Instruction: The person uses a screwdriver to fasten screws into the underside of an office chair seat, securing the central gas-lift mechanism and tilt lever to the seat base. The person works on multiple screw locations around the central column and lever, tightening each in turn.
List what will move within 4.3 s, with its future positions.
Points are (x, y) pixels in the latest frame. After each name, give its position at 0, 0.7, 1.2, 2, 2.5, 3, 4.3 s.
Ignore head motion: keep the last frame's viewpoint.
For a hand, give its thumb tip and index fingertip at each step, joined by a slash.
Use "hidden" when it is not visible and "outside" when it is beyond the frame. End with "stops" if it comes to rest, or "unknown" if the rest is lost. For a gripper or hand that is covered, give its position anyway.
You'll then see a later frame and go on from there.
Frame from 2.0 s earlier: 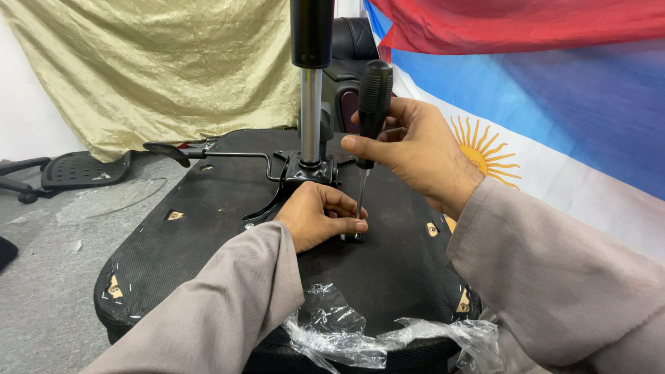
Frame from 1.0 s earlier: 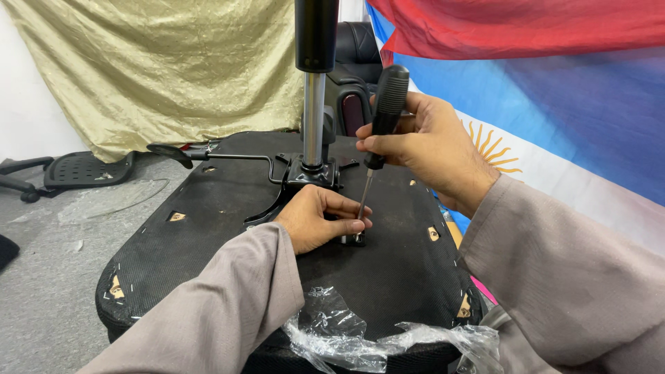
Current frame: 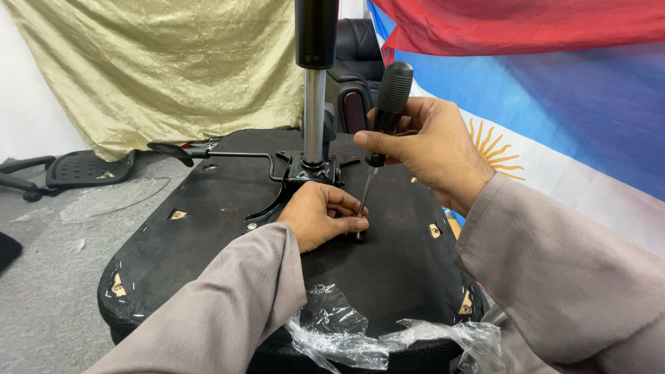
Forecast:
black-handled screwdriver: (383, 133) (384, 131) (395, 121) (372, 179) (373, 185) (390, 223) (410, 225)
small silver screw: (359, 236) hidden hidden hidden hidden (383, 245) hidden
left hand: (365, 227)/(364, 216) (365, 237)/(368, 216) (368, 241)/(366, 222) (357, 209)/(351, 198) (356, 197)/(348, 201) (348, 276)/(342, 247) (358, 274)/(345, 235)
right hand: (365, 142)/(371, 127) (362, 142)/(370, 120) (374, 119)/(374, 124) (361, 197)/(364, 202) (354, 210)/(361, 208) (391, 249)/(386, 242) (425, 250)/(419, 244)

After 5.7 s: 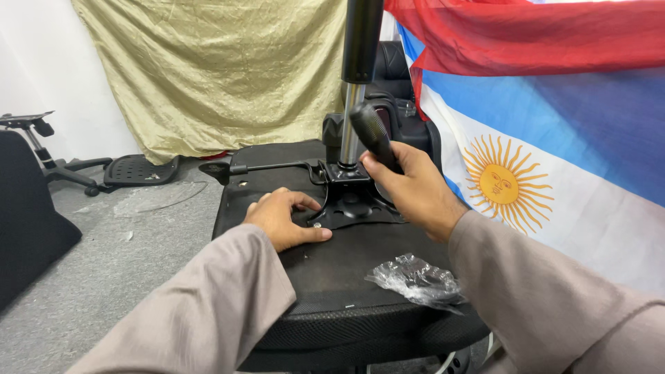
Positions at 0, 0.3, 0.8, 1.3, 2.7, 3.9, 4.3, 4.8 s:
black-handled screwdriver: (382, 151) (354, 143) (332, 146) (327, 150) (331, 146) (322, 153) stops
left hand: (329, 240)/(316, 207) (332, 246)/(325, 219) (326, 227)/(327, 219) stops
right hand: (369, 166)/(368, 167) (341, 151)/(336, 140) (312, 172)/(321, 158) (308, 175)/(325, 167) (307, 144)/(312, 150) (303, 176)/(305, 153) (304, 173)/(305, 148) (311, 173)/(316, 163)

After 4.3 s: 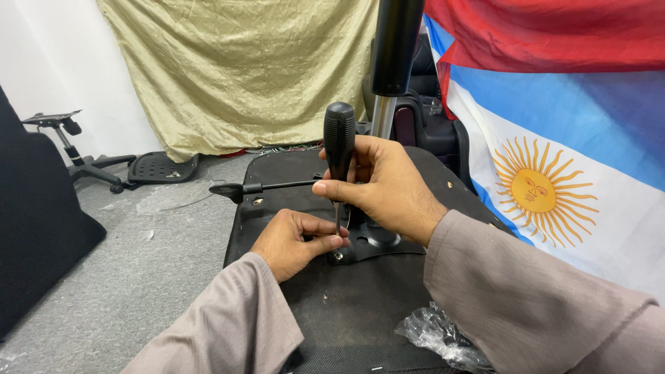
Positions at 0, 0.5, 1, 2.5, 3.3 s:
right hand: (318, 190)/(321, 161) (328, 188)/(334, 176) (329, 181)/(327, 158) (333, 181)/(332, 156) (324, 186)/(332, 171)

